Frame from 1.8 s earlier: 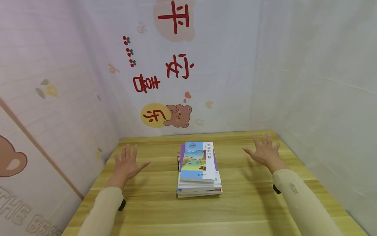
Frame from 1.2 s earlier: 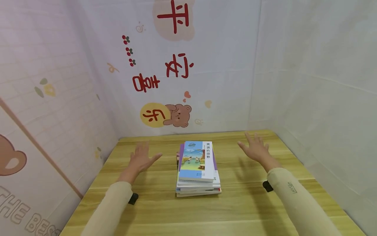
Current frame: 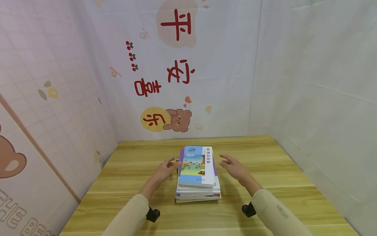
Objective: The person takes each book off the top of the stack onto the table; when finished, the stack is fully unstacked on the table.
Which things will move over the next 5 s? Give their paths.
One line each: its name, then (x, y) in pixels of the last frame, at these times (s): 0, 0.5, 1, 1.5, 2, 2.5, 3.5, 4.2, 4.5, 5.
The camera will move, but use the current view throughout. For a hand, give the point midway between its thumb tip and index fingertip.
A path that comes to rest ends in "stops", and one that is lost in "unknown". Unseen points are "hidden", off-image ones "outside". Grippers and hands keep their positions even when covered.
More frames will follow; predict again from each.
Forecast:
blue and white book: (197, 165) (197, 165) (197, 165) (197, 165) (197, 165) (192, 164) (171, 155) (141, 149) (135, 157) (129, 157)
left hand: (177, 161) (180, 168) (183, 173) (184, 174) (185, 175) (178, 174) (156, 166) (127, 159) (118, 165) (116, 157)
right hand: (220, 159) (217, 171) (216, 177) stops

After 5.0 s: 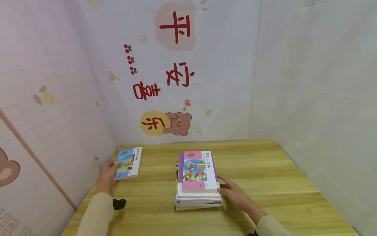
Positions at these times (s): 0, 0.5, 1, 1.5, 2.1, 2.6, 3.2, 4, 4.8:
pink and white book: (199, 170) (199, 170) (199, 170) (199, 170) (196, 169) (194, 170) (192, 169) (184, 166) (161, 151)
left hand: (114, 162) (145, 160) (176, 171) (184, 177) (180, 178) (180, 181) (177, 179) (169, 175) (148, 163)

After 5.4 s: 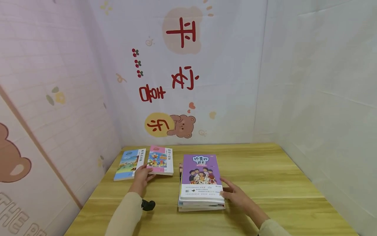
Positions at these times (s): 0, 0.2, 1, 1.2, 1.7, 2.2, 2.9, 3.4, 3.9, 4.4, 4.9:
purple book with cartoon family: (201, 176) (201, 176) (201, 176) (201, 176) (201, 176) (201, 176) (201, 176) (201, 176) (200, 176) (197, 176) (192, 176)
left hand: (147, 168) (145, 170) (153, 160) (157, 161) (171, 168) (182, 179) (184, 185) (185, 185) (184, 185) (180, 184) (174, 182)

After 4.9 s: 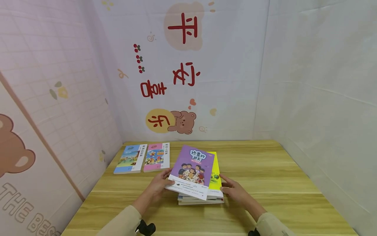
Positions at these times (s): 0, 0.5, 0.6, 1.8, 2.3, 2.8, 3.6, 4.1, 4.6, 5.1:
purple book with cartoon family: (191, 171) (179, 166) (176, 165) hidden hidden (117, 193) stops
left hand: (173, 177) (160, 173) (158, 173) unknown

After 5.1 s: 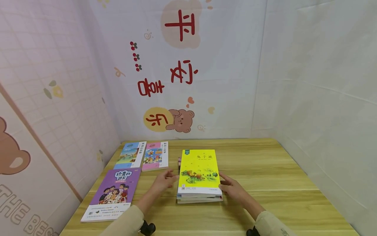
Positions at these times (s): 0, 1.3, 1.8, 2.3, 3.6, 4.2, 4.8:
yellow book: (199, 170) (193, 172) (192, 172) (190, 172) (155, 168) (152, 186) (156, 191)
left hand: (175, 175) (175, 181) (174, 182) (171, 180) (134, 178) (130, 196) (135, 201)

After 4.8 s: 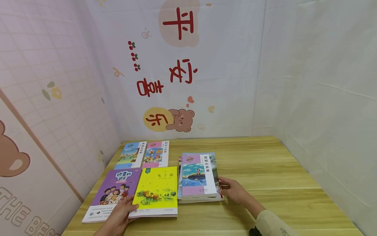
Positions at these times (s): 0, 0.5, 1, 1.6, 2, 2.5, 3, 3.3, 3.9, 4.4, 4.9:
lilac book with sea picture: (198, 174) (198, 174) (198, 174) (198, 174) (198, 174) (198, 174) (199, 174) (202, 174) (203, 172) (209, 168) (215, 156)
left hand: (135, 202) (137, 197) (141, 181) (160, 176) (173, 178) (179, 182) (183, 182) (185, 181) (182, 185) unknown
right hand: (218, 186) (218, 186) (218, 186) (218, 185) (218, 183) (218, 182) (218, 183) (218, 184) (221, 181) (228, 173) (232, 164)

